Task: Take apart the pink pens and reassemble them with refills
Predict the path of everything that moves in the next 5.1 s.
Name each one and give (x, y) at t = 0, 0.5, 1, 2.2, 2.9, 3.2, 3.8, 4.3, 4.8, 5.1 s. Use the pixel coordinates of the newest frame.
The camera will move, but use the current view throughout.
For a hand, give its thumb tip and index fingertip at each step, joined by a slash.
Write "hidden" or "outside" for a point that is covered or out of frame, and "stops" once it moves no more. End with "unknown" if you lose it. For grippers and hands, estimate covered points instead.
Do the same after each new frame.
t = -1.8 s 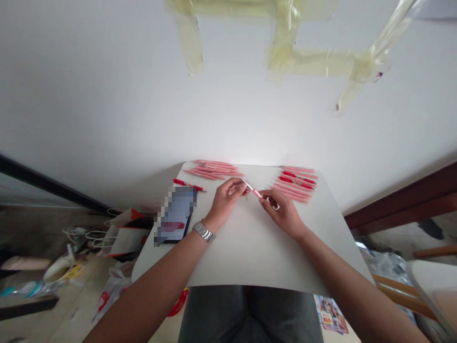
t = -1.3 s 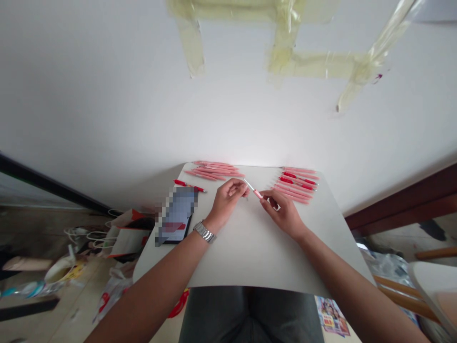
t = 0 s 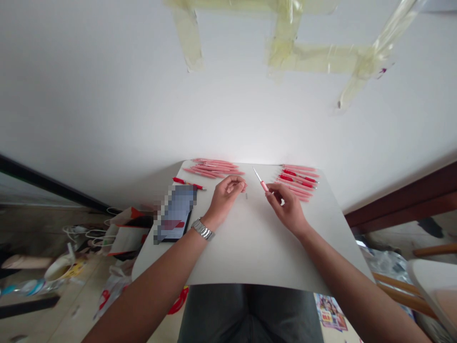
pink pen front grip section: (243, 188) (243, 188) (239, 187) hidden hidden hidden hidden (231, 197) stops
small metal pen spring: (247, 195) (247, 195) (247, 195) (247, 195) (247, 195) (247, 195) (243, 182) (239, 176) stops
left hand: (245, 183)/(244, 183) (245, 183)/(244, 184) (242, 180)/(243, 184) (240, 190)/(242, 188) (246, 197)/(247, 194) (246, 198)/(249, 195) (244, 184)/(243, 182) (238, 177)/(234, 175) stops

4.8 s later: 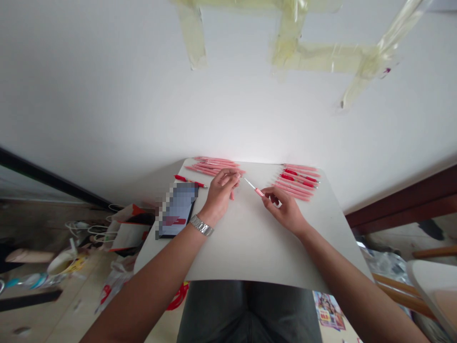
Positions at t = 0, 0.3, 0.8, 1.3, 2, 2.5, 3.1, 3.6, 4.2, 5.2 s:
pink pen front grip section: (232, 195) (232, 195) hidden hidden hidden hidden (232, 188) (240, 184) (233, 174) (238, 173)
left hand: (240, 176)/(237, 174) (242, 177)/(239, 175) (246, 181)/(243, 176) (247, 182)/(243, 176) (234, 184)/(234, 180) (232, 186)/(229, 188) (237, 185)/(234, 188) (242, 175)/(243, 176) (231, 168)/(233, 177) (232, 168)/(232, 169)

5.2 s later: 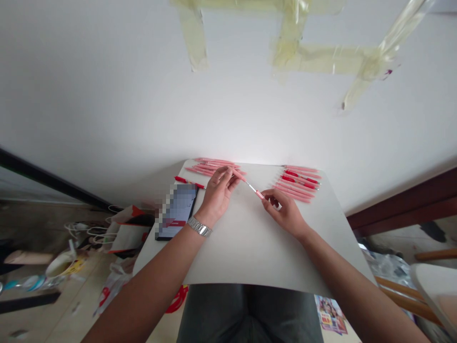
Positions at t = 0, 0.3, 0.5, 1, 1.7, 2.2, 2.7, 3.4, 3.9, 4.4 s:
pink pen front grip section: (239, 175) (238, 175) (240, 176) (247, 181) (248, 182) (248, 182) (248, 182) (245, 180) stops
left hand: (232, 170)/(233, 171) (232, 170)/(232, 170) (235, 173)/(235, 171) (244, 180)/(244, 177) (244, 180)/(244, 177) (244, 180)/(244, 177) (249, 185)/(249, 180) (249, 183)/(247, 183) (246, 181)/(245, 182) (247, 182)/(246, 179)

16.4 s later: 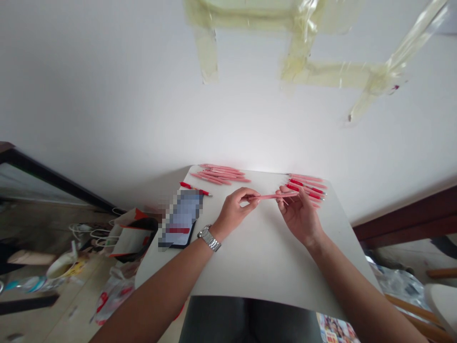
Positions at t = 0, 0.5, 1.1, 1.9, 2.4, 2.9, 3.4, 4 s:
pink pen barrel with white refill: (283, 195) (276, 205) (275, 210) (281, 199) (283, 212) (296, 209) stops
pink pen front grip section: (261, 197) (258, 202) (259, 203) (260, 200) (265, 211) (281, 206) stops
left hand: (260, 201)/(259, 197) (259, 205)/(261, 203) (259, 208)/(263, 204) (261, 203)/(262, 200) (268, 213)/(269, 211) (263, 211)/(265, 207) (260, 206)/(263, 206) (257, 205)/(260, 207)
right hand: (299, 187)/(285, 189) (274, 208)/(271, 205) (275, 210)/(273, 211) (290, 190)/(292, 184) (279, 214)/(275, 211) (292, 210)/(290, 211) (291, 209)/(291, 208) (293, 208)/(292, 207)

